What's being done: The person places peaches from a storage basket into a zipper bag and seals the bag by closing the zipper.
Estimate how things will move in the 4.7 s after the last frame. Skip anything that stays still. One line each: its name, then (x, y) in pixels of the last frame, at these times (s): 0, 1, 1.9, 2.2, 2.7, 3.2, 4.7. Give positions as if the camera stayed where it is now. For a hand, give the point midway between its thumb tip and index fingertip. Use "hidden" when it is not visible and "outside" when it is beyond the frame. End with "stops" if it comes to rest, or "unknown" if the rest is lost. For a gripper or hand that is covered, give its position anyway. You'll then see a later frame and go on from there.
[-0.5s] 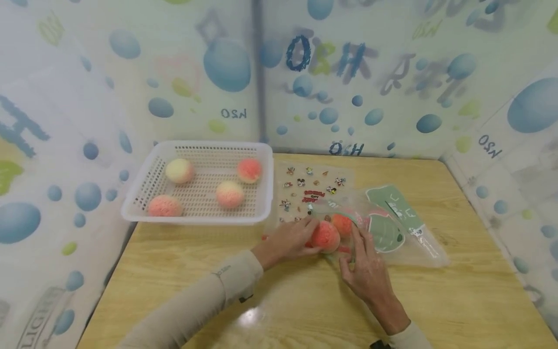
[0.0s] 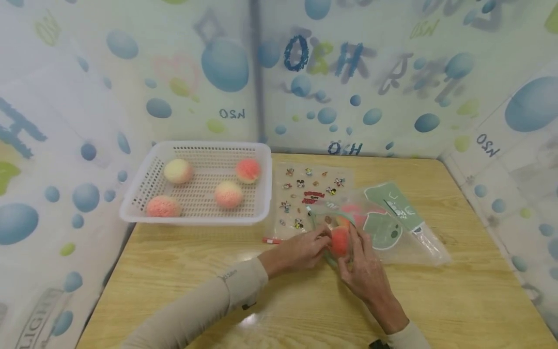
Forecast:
pink and yellow peach: (340, 240) (408, 247) stops
left hand: (326, 248) (323, 244) (304, 239) (294, 231) (274, 212) (249, 191) (230, 194)
right hand: (342, 240) (354, 238) (349, 238) (346, 239) (346, 239) (349, 239) (353, 239)

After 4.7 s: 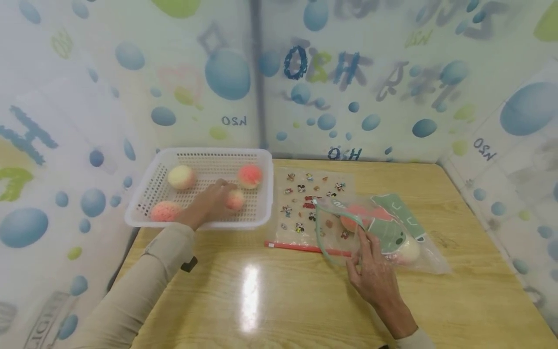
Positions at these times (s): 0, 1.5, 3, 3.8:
pink and yellow peach: (234, 200) (247, 194) (304, 217) (345, 237)
left hand: (232, 198) (246, 197) (302, 221) (338, 235)

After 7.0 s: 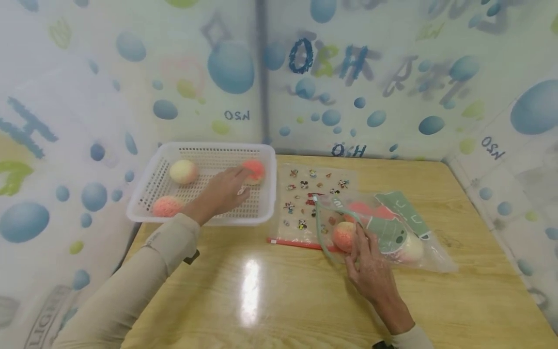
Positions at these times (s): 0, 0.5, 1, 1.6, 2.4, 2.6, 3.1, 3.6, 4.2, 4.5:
pink and yellow peach: (253, 172) (254, 172) (256, 172) (249, 205) (245, 203) (245, 203) (244, 203) (244, 203) (248, 199) (252, 198)
left hand: (245, 182) (247, 180) (248, 175) (253, 192) (247, 205) (245, 201) (243, 202) (244, 202) (248, 199) (254, 199)

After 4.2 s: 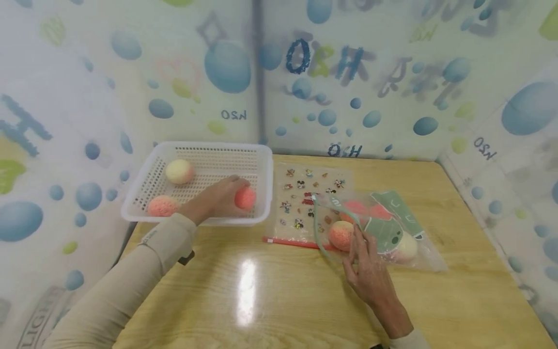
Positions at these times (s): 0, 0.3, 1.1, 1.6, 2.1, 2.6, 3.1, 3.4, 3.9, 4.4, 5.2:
pink and yellow peach: (245, 198) (249, 197) (261, 194) (280, 198) (300, 214) (317, 229) (325, 222) (327, 221) (329, 220) (330, 216) (330, 216)
left hand: (245, 198) (251, 198) (260, 195) (279, 203) (299, 218) (315, 232) (322, 222) (321, 223) (317, 227) (307, 214) (309, 205)
right hand: (346, 242) (345, 244) (344, 245) (346, 244) (346, 244) (344, 245) (342, 247) (343, 246) (343, 246) (344, 247) (343, 267)

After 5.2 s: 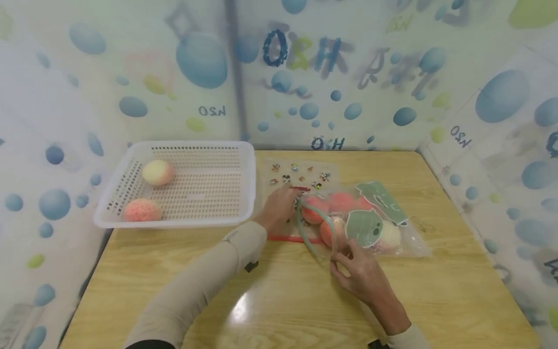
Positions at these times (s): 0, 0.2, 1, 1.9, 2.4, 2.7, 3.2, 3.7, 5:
clear zipper bag with green print: (361, 221) (361, 221) (363, 216) (385, 201) (395, 196) (391, 198) (367, 221) (360, 229) (370, 227)
left hand: (293, 201) (294, 198) (310, 182) (331, 150) (336, 141) (328, 147) (312, 182) (304, 198) (298, 207)
right hand: (328, 261) (329, 260) (369, 245) (453, 209) unknown

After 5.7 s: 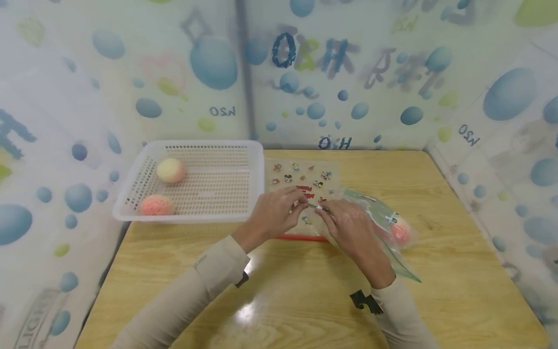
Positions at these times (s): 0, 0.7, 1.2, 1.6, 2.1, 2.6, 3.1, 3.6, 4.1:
left hand: (302, 205) (311, 205) (308, 207) (308, 208) (305, 206) (303, 206) (303, 206) (327, 214) (323, 214)
right hand: (313, 210) (318, 209) (322, 213) (325, 214) (328, 216) (336, 220) (338, 225) stops

